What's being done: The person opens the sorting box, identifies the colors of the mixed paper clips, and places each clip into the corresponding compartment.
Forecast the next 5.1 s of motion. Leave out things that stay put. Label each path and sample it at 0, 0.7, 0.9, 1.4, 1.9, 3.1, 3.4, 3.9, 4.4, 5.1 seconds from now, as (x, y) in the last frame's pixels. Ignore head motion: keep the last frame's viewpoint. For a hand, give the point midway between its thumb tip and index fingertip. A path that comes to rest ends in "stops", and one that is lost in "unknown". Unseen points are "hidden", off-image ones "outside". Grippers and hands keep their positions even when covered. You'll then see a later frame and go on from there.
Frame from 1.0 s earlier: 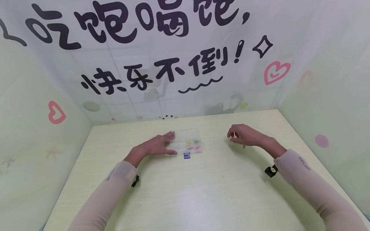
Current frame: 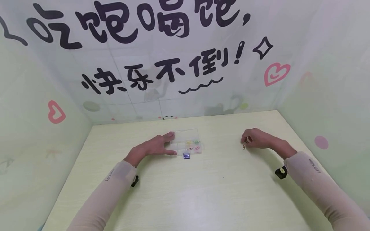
red paper clip: (244, 147) (243, 147) (243, 147) (242, 145) (233, 142) (205, 143) (199, 144) (190, 146) (190, 147) (191, 149)
right hand: (239, 144) (238, 146) (238, 147) (237, 145) (230, 142) (203, 143) (196, 144) (187, 145) (187, 146) (201, 143)

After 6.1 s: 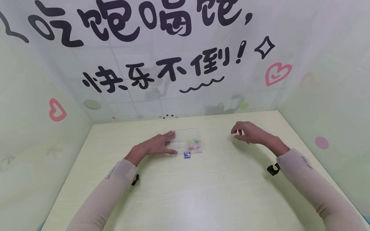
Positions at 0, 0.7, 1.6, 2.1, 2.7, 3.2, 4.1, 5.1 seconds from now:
red paper clip: (248, 142) (248, 142) (247, 142) (244, 143) (243, 143) (236, 140) (218, 140) (196, 143)
right hand: (228, 135) (239, 137) (240, 141) (240, 143) (238, 143) (232, 141) (214, 141) (193, 144)

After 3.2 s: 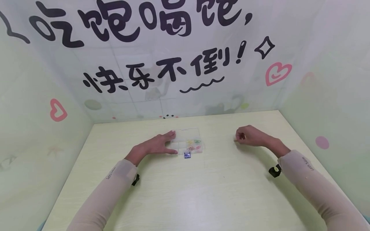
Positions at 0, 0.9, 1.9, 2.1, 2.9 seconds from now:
red paper clip: (236, 141) (218, 140) (196, 143) (192, 145) (192, 147)
right hand: (232, 141) (215, 141) (193, 144) (190, 145) (189, 144)

